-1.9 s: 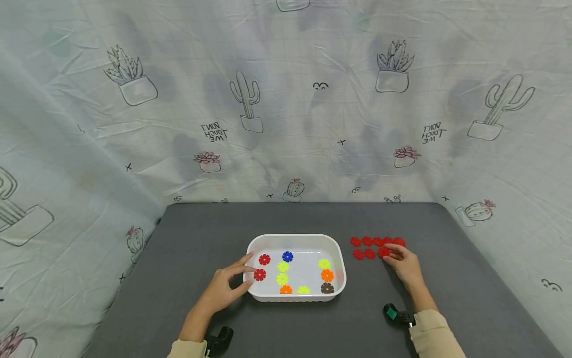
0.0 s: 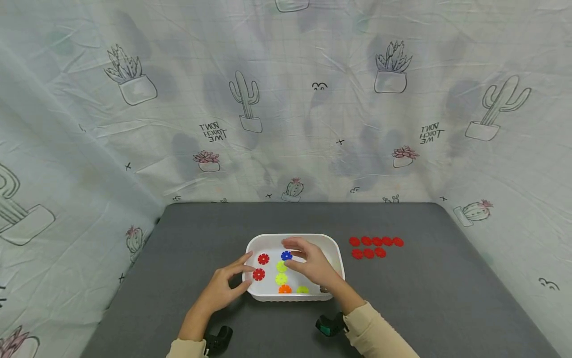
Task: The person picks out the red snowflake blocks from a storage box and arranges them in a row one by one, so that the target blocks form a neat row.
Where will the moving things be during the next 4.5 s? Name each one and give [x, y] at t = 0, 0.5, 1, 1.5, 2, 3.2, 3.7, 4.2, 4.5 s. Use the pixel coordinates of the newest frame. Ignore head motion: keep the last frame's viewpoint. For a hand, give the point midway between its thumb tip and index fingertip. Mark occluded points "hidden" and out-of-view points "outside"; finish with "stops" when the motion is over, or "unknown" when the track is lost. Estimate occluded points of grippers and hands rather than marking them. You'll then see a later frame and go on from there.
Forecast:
red snowflake block: [258, 274] [258, 274] [258, 274] [258, 273] [260, 272] [288, 254] [327, 247] [365, 244] [382, 246]
right hand: [281, 253] [254, 260] [253, 274] [253, 276] [255, 278] [283, 256] [324, 248] [364, 246] [382, 246]

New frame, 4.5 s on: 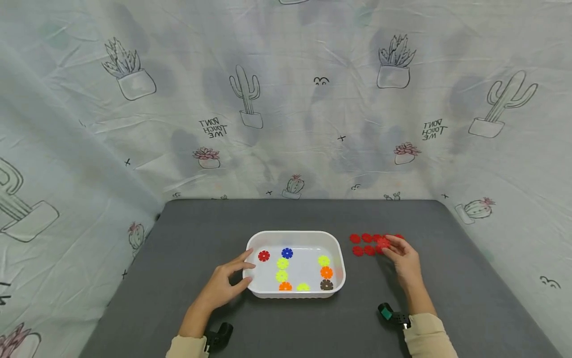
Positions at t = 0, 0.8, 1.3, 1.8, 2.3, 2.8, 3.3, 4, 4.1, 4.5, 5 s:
red snowflake block: [382, 244] [393, 248] [392, 249] stops
right hand: [383, 244] [393, 248] [395, 249] [392, 245] [369, 237] [322, 237] [274, 247] [256, 251] [257, 253] [259, 257] [259, 258]

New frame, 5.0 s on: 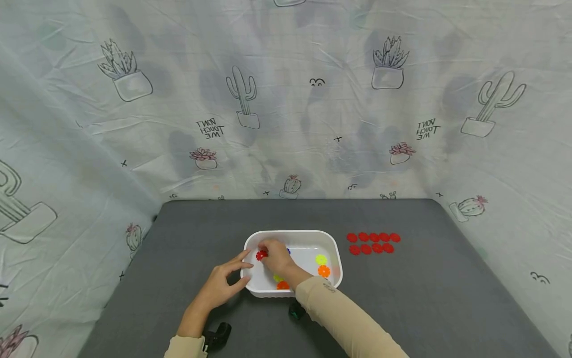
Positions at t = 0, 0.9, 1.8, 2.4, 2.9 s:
red snowflake block: [261, 255] [265, 252] [294, 242] [349, 240] [395, 246]
right hand: [257, 256] [259, 256] [291, 243] [346, 241] [395, 247]

